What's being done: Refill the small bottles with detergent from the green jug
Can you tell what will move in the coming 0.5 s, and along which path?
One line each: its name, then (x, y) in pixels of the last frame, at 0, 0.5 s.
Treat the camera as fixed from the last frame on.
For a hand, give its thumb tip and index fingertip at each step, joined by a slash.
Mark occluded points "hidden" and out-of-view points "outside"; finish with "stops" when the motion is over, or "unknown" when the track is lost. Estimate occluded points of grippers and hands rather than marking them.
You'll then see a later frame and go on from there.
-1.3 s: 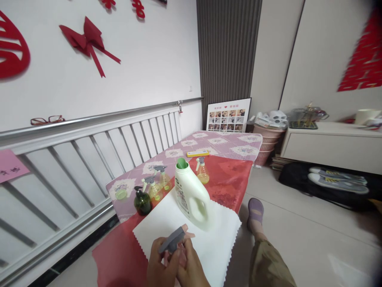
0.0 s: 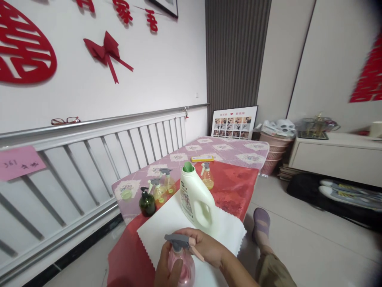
right hand: (180, 248)/(172, 236) (176, 249)/(174, 248)

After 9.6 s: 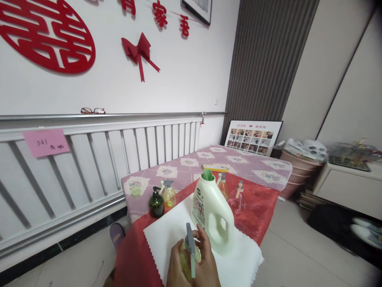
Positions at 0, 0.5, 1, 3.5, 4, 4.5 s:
grey spray head with green trigger: (190, 242) (192, 239) (194, 240) (158, 230) stops
right hand: (187, 248)/(196, 227) (190, 246)/(194, 227) (188, 246)/(187, 232) (235, 207)/(236, 200) (221, 222)/(221, 217) (222, 223)/(221, 218)

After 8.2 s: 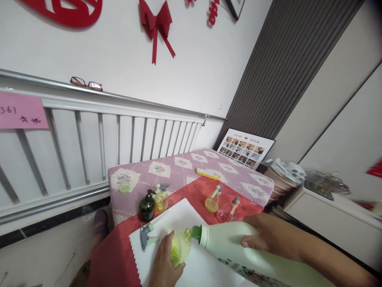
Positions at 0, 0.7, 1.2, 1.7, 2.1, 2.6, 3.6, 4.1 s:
right hand: (243, 233)/(250, 227) (242, 238)/(248, 236) stops

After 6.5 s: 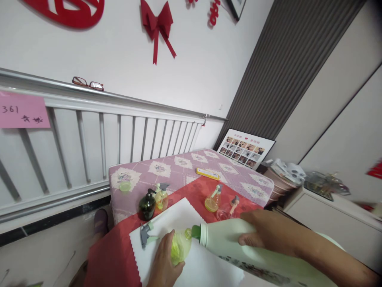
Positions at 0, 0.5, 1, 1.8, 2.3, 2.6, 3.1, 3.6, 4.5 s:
right hand: (244, 238)/(247, 235) (244, 237)/(248, 235) (244, 239)/(248, 236) (243, 238)/(248, 235) (244, 238)/(248, 235) (245, 238)/(247, 235) (245, 239)/(248, 236) (245, 238)/(248, 236) (240, 229)/(240, 230)

